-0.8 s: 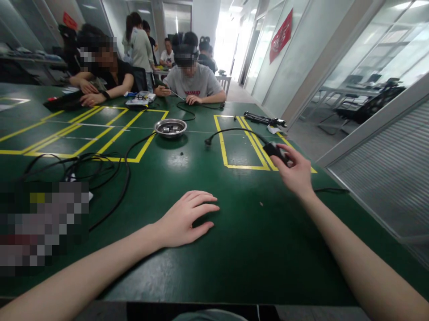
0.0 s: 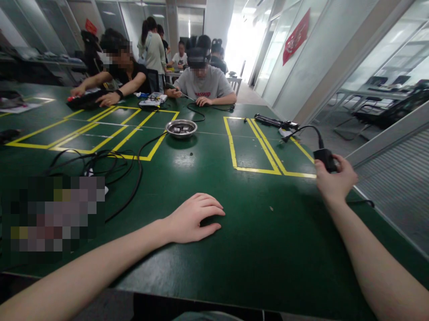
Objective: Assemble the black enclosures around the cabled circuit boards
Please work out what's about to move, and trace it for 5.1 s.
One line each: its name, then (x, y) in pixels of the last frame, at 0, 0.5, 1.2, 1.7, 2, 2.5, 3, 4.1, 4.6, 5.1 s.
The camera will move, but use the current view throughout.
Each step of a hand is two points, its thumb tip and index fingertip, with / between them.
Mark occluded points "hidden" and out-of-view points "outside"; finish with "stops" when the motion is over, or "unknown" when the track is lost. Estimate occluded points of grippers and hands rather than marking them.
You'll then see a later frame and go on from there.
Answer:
green circuit board with power cables: hidden hidden (304, 171) (319, 168) (316, 172) (248, 188) (228, 220) (215, 210) (216, 204) (217, 205)
black enclosure base half: (326, 164) (342, 167) (303, 176) (304, 174) (302, 172) (237, 191) (223, 234) (219, 222) stops
black enclosure cover half: (324, 160) (339, 162) (317, 173) hidden hidden hidden (224, 206) (226, 184) stops
left hand: (219, 227)/(226, 220) (219, 227)/(225, 220) (218, 226)/(224, 221) (219, 226)/(226, 218) (217, 225)/(223, 221) (217, 218)/(224, 211) (220, 232)/(222, 215) (210, 215)/(214, 205) (210, 209)/(219, 196) (209, 211)/(215, 198)
right hand: (314, 162)/(326, 156) (326, 164)/(341, 156) (318, 172)/(315, 171) (305, 167)/(319, 165) (307, 172)/(314, 171) (243, 195)/(241, 185) (230, 227)/(219, 214) (225, 212)/(224, 202) (232, 206)/(232, 207) (234, 206)/(232, 206)

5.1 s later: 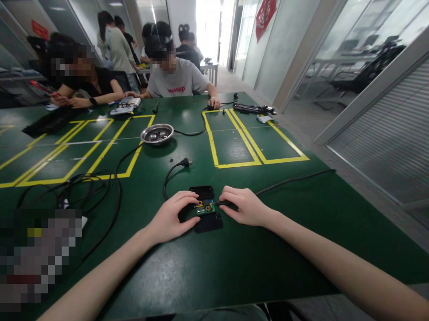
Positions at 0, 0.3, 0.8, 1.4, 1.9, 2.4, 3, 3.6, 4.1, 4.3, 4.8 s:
green circuit board with power cables: (206, 208) (206, 208) (206, 206) (207, 205) (206, 205) (206, 205) (206, 203) (205, 202) (208, 213) (206, 218) (208, 214)
left hand: (197, 217)/(201, 203) (197, 219)/(203, 201) (194, 206)/(200, 202) (195, 207)/(202, 200) (195, 205)/(202, 199) (199, 213)/(203, 195) (199, 216)/(202, 194) (191, 209)/(195, 197) (184, 217)/(186, 217) (182, 222)/(184, 223) (185, 219)/(186, 219)
right hand: (221, 205)/(220, 206) (215, 216)/(210, 194) (220, 215)/(211, 194) (220, 213)/(211, 193) (218, 212)/(211, 193) (218, 205)/(211, 194) (217, 200)/(217, 201) (217, 200)/(217, 202) (221, 205)/(217, 208) (220, 211)/(217, 214) (223, 205)/(227, 213)

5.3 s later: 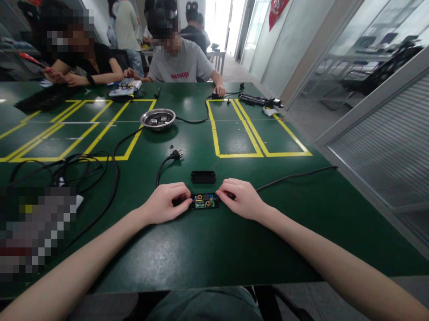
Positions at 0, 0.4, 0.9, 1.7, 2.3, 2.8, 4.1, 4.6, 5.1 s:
black enclosure cover half: (203, 177) (203, 177) (203, 177) (203, 186) (205, 191) (205, 198) stops
left hand: (189, 200)/(186, 204) (192, 199)/(187, 205) (190, 192)/(187, 197) (190, 187)/(188, 189) (193, 195)/(191, 192) (194, 210)/(188, 201) (198, 203)/(198, 195) (202, 203)/(199, 198) (205, 206)/(205, 193)
right hand: (217, 192)/(223, 201) (214, 194)/(220, 201) (215, 191)/(220, 195) (217, 189)/(216, 187) (217, 194)/(215, 188) (222, 203)/(217, 196) (217, 200)/(211, 195) (211, 205)/(206, 193) (209, 206)/(203, 193)

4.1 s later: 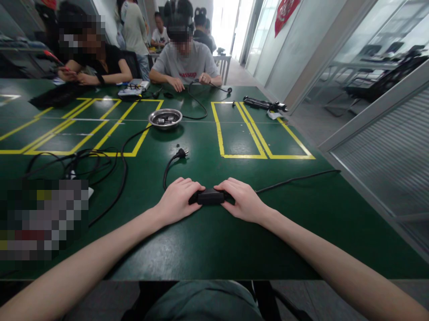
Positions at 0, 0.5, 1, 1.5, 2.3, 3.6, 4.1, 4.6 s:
black enclosure base half: (210, 202) (210, 200) (210, 200) (211, 203) (212, 199) hidden (309, 149) (294, 154)
black enclosure cover half: (210, 195) (210, 194) (210, 195) (211, 197) (211, 192) hidden (309, 144) (295, 149)
left hand: (201, 200)/(202, 193) (206, 200)/(203, 195) (209, 203)/(209, 191) (211, 207)/(209, 190) (208, 203)/(201, 196) (200, 196)/(206, 187) stops
right hand: (220, 199)/(215, 193) (215, 202)/(210, 191) stops

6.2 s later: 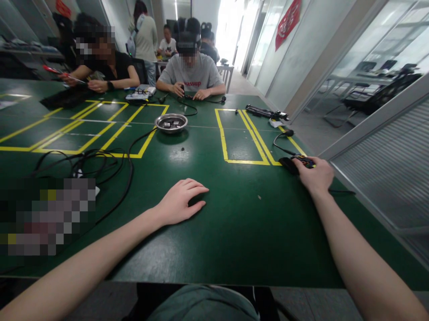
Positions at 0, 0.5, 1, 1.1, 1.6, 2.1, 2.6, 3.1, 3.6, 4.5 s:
green circuit board with power cables: (305, 161) (277, 166) (220, 215) (222, 213) (220, 205) (216, 200) stops
black enclosure base half: (289, 166) (265, 168) (216, 236) (216, 236) (216, 229) (217, 228) (216, 223) stops
black enclosure cover half: hidden hidden hidden (216, 198) (215, 184) (217, 186) (217, 182) (217, 178) stops
left hand: (204, 202)/(210, 194) (205, 202)/(211, 196) (216, 230)/(213, 215) (214, 224)/(213, 212) (207, 206)/(208, 205) (203, 199)/(204, 195) (206, 208)/(207, 196) stops
right hand: (292, 159)/(297, 161) (266, 168)/(273, 166) (214, 229)/(211, 215) (216, 223)/(213, 210) (219, 219)/(213, 188) (218, 222)/(213, 193) (218, 216)/(210, 185) (223, 204)/(215, 192) (224, 205)/(218, 198) (222, 220)/(213, 192)

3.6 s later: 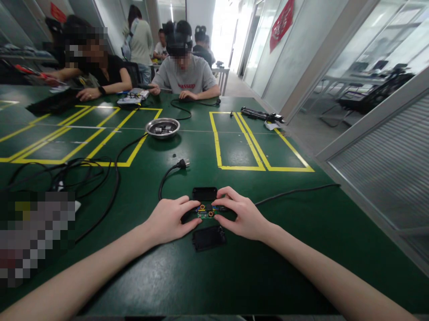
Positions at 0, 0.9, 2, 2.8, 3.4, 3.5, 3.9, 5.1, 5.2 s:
black enclosure base half: (209, 238) (208, 239) (208, 232) (207, 224) stops
left hand: (198, 219)/(199, 206) (197, 217)/(199, 206) (195, 210)/(197, 203) (196, 210)/(196, 204) (195, 214)/(192, 214) (194, 214)/(192, 211) (191, 213)/(193, 210) (192, 221)/(197, 205) (192, 221)/(198, 203)
right hand: (217, 216)/(212, 208) (215, 232)/(206, 202) (213, 224)/(204, 202) (222, 204)/(217, 206) (221, 213)/(218, 213) stops

